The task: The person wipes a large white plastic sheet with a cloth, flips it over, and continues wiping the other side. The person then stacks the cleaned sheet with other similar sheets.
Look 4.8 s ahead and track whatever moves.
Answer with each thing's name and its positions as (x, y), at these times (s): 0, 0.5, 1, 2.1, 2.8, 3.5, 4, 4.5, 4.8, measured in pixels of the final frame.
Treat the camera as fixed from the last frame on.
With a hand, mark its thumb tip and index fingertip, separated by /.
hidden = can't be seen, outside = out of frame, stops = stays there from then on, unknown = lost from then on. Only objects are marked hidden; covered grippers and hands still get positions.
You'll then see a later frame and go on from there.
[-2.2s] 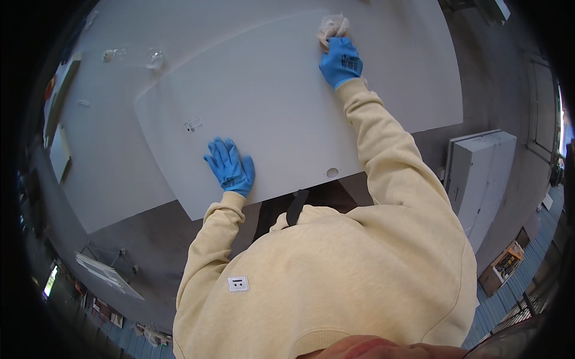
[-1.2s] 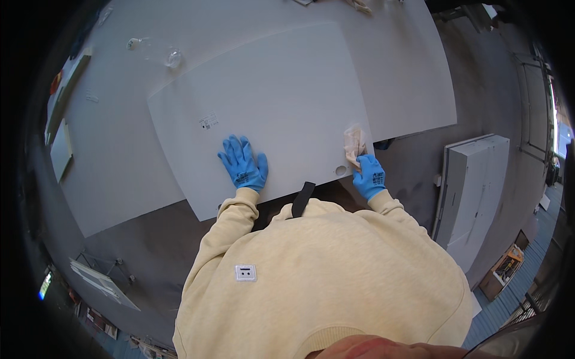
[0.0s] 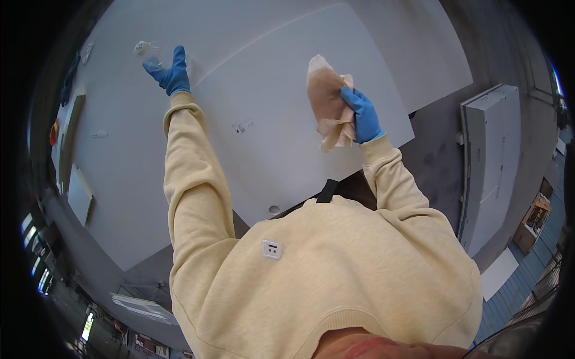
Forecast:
beige cleaning cloth: (330, 103) (340, 97) (357, 101) (359, 117) (371, 60) (248, 66) (329, 7) (336, 8) (345, 23)
clear plastic bottle: (160, 61) (293, 89) (334, 151) (338, 160) (238, 46) (175, 51) (182, 52) stops
left hand: (181, 48)/(146, 58) (293, 98)/(292, 88) (331, 130)/(341, 144) (331, 138)/(345, 153) (253, 61)/(236, 45) (204, 44)/(172, 49) (289, 91)/(254, 79) stops
right hand: (346, 88)/(333, 86) (354, 85)/(343, 87) (371, 93)/(357, 96) (378, 102)/(360, 107) (367, 72)/(365, 68) (262, 79)/(252, 69) (337, 21)/(335, 7) (341, 21)/(340, 7) (351, 38)/(350, 23)

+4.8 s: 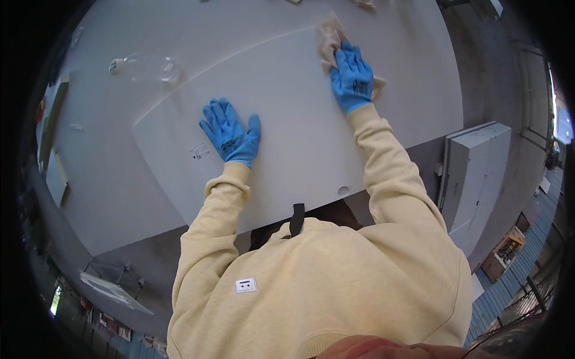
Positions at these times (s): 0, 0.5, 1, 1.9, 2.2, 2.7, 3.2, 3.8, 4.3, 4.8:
beige cleaning cloth: (332, 48) (321, 22) (332, 68) (360, 145) (335, 64) (362, 149) (365, 66) (359, 160) (351, 158) (354, 106)
right hand: (334, 65)/(337, 48) (323, 34)/(326, 20) (337, 90)/(337, 73) (362, 164)/(364, 152) (342, 78)/(344, 64) (365, 167)/(366, 156) (323, 46)/(324, 33) (353, 180)/(360, 170) (345, 174)/(350, 165) (352, 126)/(355, 110)

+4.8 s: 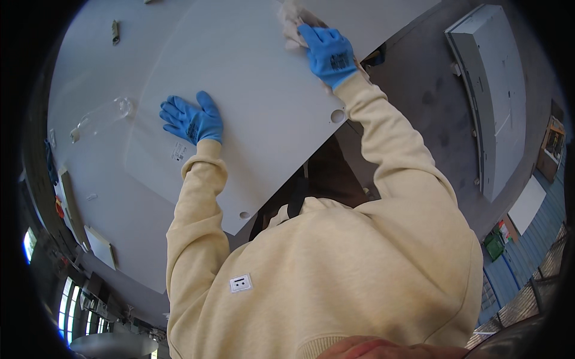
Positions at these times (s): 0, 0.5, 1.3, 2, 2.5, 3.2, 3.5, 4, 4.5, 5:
beige cleaning cloth: (296, 27) (285, 30) (306, 96) (355, 57) (347, 68) (253, 170) (344, 72) (350, 66) (263, 162) (231, 204)
right hand: (310, 47)/(301, 30) (250, 2)/outside (318, 108)/(311, 89) (354, 78)/(360, 56) (342, 93)/(343, 70) (253, 183)/(240, 176) (338, 98)/(336, 79) (347, 86)/(346, 69) (276, 166)/(261, 156) (248, 207)/(232, 202)

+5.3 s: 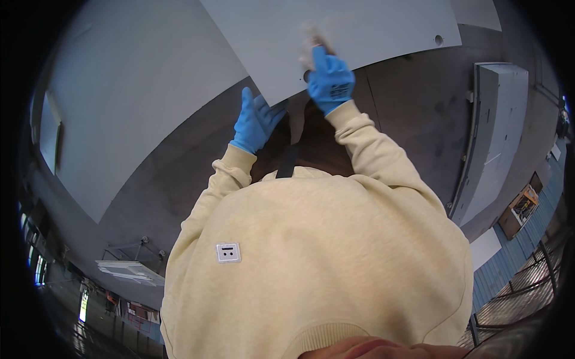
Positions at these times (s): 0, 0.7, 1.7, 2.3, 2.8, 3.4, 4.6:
beige cleaning cloth: (314, 48) (250, 73) (252, 73) (250, 74) (249, 75) (200, 2) outside
large white panel with two round holes: (332, 20) (332, 20) (332, 20) (332, 20) (332, 20) outside outside
left hand: (244, 88)/(276, 90) (231, 92)/(269, 83) (227, 96)/(278, 88) (229, 99)/(274, 86) (235, 91)/(272, 82) (280, 99)/(281, 95) (275, 107)/(271, 103)
right hand: (312, 67)/(313, 49) (257, 100)/(241, 86) (269, 98)/(248, 79) (256, 94)/(241, 76) (270, 87)/(248, 75) (216, 10)/(198, 2) outside

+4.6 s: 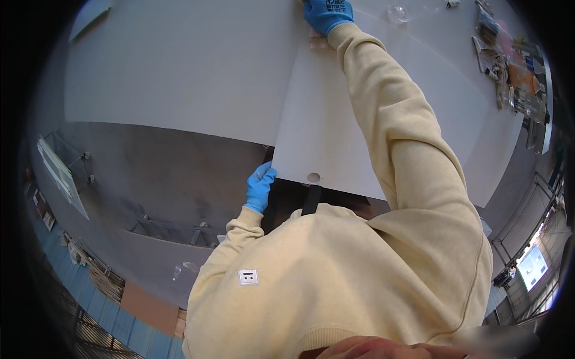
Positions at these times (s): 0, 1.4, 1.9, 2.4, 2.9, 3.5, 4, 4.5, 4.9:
beige cleaning cloth: (317, 38) outside (406, 39) (478, 119) (334, 9) (398, 23) (479, 106) (293, 163) (448, 136)
large white panel with two round holes: (410, 115) (400, 112) (394, 115) (392, 113) (396, 112) (398, 111) (392, 109) (397, 112) (399, 111)
left hand: (273, 170)/(272, 162) (271, 169)/(270, 161) (258, 170)/(257, 163) (259, 172)/(259, 164) (265, 172)/(265, 164) (264, 169)/(263, 162) (261, 168)/(260, 161) (260, 167)/(261, 158) (263, 163)/(262, 156)
right hand: outside (302, 20)/outside (407, 53)/(406, 39) (474, 121)/(480, 115) (336, 30)/(332, 23) (405, 38)/(401, 29) (472, 110)/(478, 102) (283, 176)/(275, 168) (440, 140)/(449, 130)

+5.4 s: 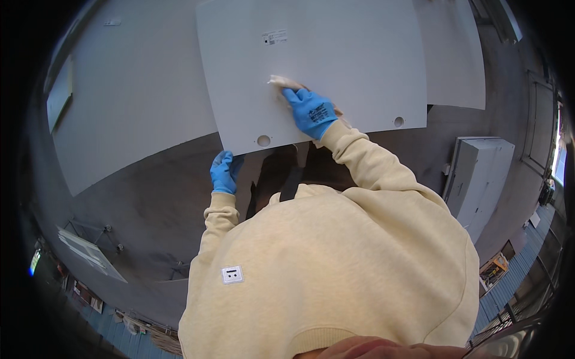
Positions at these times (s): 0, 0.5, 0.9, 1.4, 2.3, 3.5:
beige cleaning cloth: (288, 87) (252, 115) (298, 26) (365, 30) (385, 78) (443, 85)
large white panel with two round holes: (322, 45) (320, 45) (315, 53) (320, 50) (316, 60) (324, 80)
left hand: (229, 153)/(227, 150) (227, 154)/(227, 150) (223, 155)/(223, 151) (228, 154)/(228, 149) (213, 146)/(219, 141) (225, 164)/(236, 168)
right hand: (299, 101)/(289, 81) (253, 131)/(241, 117) (310, 41)/(309, 27) (359, 38)/(367, 25) (385, 87)/(390, 72) (428, 135)/(417, 140)

